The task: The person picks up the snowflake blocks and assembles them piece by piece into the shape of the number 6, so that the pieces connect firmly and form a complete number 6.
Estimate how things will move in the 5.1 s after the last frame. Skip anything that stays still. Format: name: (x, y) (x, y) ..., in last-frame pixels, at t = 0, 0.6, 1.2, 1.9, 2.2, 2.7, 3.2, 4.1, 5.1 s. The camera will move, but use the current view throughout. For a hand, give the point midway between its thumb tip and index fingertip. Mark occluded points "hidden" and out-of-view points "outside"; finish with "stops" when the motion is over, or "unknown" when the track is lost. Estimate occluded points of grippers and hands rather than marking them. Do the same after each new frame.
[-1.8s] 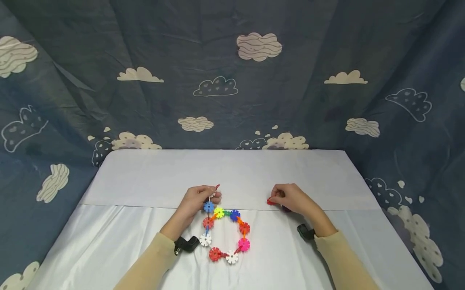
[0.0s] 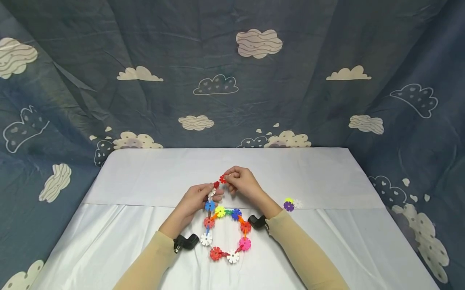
purple snowflake block: (288, 206) (288, 206) (288, 206) (288, 206) (288, 206) (285, 194) (232, 183) (227, 186) (224, 185)
right hand: (231, 177) (229, 178) (227, 180) (277, 181) (294, 198) (289, 196) (241, 184) (235, 186) (273, 184)

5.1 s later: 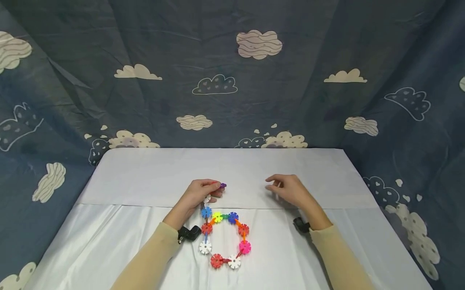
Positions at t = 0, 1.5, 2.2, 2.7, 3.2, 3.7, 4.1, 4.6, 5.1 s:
translucent white snowflake block: (295, 204) (295, 204) (295, 204) (285, 196) (276, 188) (238, 185) stops
right hand: (271, 185) (236, 181) (242, 176) (300, 200) (280, 189) (245, 185) (243, 185) (240, 188) (249, 207)

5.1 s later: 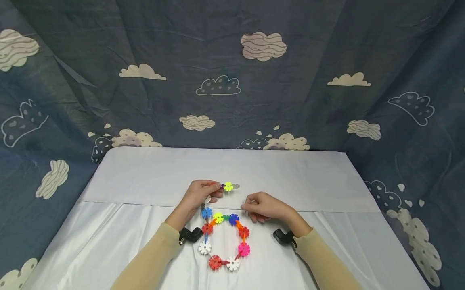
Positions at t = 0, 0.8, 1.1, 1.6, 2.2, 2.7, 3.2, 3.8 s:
multicolored snowflake block assembly: (218, 218) (218, 218) (218, 217) (221, 209) (225, 188) stops
purple snowflake block: (222, 186) (222, 185) (223, 184) (225, 177) (230, 162) (228, 166) (226, 167) (230, 167)
yellow snowflake block: (228, 187) (228, 186) (229, 185) (232, 177) (236, 162) (235, 167) (232, 167) (236, 168)
translucent white snowflake block: (236, 186) (236, 186) (237, 184) (240, 176) (243, 162) (241, 167) (239, 167) (243, 169)
left hand: (228, 185) (228, 184) (228, 183) (231, 175) (235, 160) (233, 164) (223, 169) (221, 168)
right hand: (250, 208) (243, 222) (243, 220) (245, 212) (247, 191) stops

